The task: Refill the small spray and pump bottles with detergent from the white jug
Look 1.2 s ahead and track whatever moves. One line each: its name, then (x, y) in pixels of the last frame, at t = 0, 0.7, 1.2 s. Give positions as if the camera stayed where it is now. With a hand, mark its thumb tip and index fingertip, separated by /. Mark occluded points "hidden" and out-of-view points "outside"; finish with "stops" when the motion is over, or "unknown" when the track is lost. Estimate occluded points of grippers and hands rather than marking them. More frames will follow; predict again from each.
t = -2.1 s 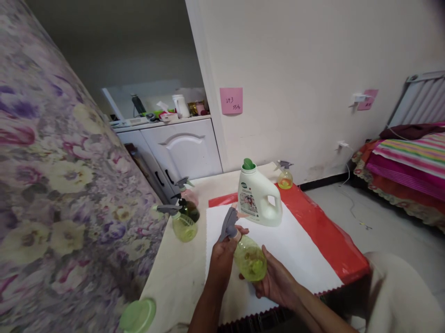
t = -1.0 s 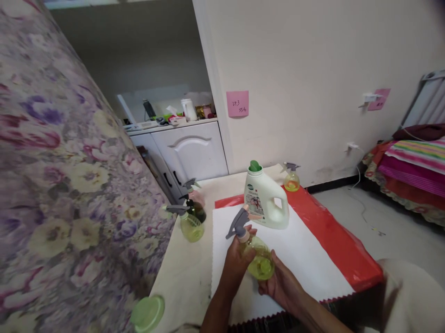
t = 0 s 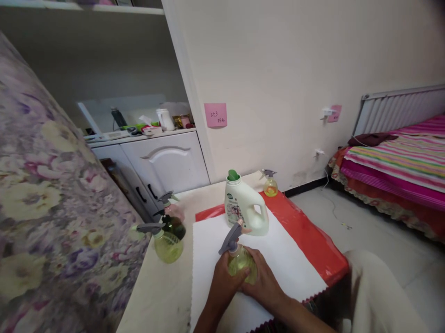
yellow spray bottle with grey and peach trigger: (241, 265) (245, 279) (245, 270)
left hand: (247, 268)/(239, 244) (238, 257)/(242, 247) (243, 252)/(243, 240)
right hand: (238, 285)/(242, 248) (256, 305)/(238, 255) (243, 292)/(241, 253)

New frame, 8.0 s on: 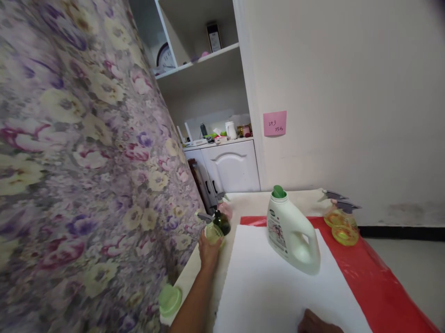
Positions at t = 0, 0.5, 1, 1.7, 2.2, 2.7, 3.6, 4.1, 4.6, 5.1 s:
yellow-green ribbed spray bottle body: (213, 235) (236, 254) (320, 323) outside outside outside outside outside (311, 327) (306, 325)
grey spray head with green trigger: (205, 218) (220, 229) (288, 266) (296, 292) (304, 305) (290, 299) (239, 281) (201, 266) (241, 249) (242, 249)
left hand: (220, 238)/(206, 230) (238, 254)/(225, 242) (303, 323)/(282, 289) (291, 293)/(302, 294) (299, 306)/(294, 288) (297, 310)/(294, 298) (252, 287)/(245, 268) (213, 267)/(211, 261) (247, 255)/(244, 260) (246, 254)/(244, 258)

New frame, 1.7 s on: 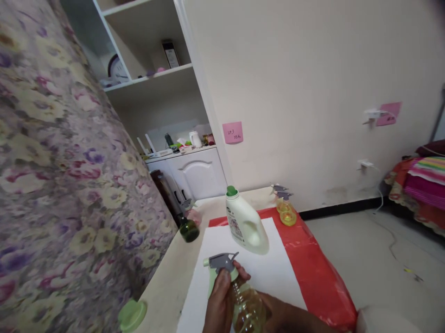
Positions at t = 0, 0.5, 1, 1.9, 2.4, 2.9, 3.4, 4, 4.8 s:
yellow-green ribbed spray bottle body: (248, 310) (249, 310) (246, 315) (246, 311) (250, 295) (247, 293) (244, 293) (219, 273) (215, 272)
grey spray head with green trigger: (221, 264) (228, 272) (221, 272) (182, 269) (155, 270) (205, 252) stops
left hand: (228, 270)/(238, 270) (232, 278)/(235, 268) (232, 282)/(234, 275) (195, 273)/(194, 261) (168, 269)/(168, 265) (211, 255)/(210, 261) (211, 256)/(210, 259) (210, 267)/(213, 262) (223, 288)/(222, 255)
right hand: outside/(235, 302) outside/(236, 296) outside/(239, 299) outside/(244, 293) (254, 331)/(251, 274) (250, 329)/(248, 275) (252, 325)/(246, 277) (225, 295)/(231, 258) (241, 280)/(247, 256)

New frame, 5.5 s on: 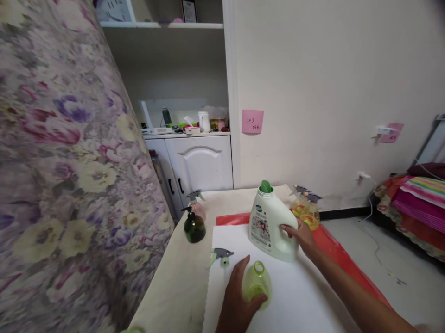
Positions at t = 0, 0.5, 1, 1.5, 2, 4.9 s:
white detergent jug with green spout: (272, 225) (289, 240) (352, 306) (370, 315) (366, 307) (373, 299)
left hand: (258, 300)/(249, 260) (257, 295)/(252, 263) (257, 283)/(252, 259) (262, 281)/(261, 259) (263, 276)/(266, 262) (266, 277)/(268, 268)
right hand: (281, 226)/(284, 226) (297, 234)/(301, 232) (347, 288)/(331, 258) (355, 302)/(320, 258) (353, 295)/(317, 257) (350, 283)/(314, 252)

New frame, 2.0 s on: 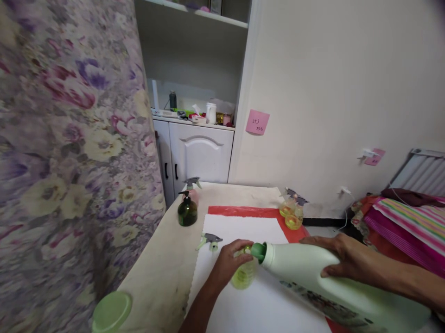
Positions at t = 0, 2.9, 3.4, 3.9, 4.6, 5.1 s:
white detergent jug with green spout: (332, 285) (338, 277) (338, 277) (338, 277) stops
right hand: (324, 274)/(300, 244) (324, 264)/(299, 240) stops

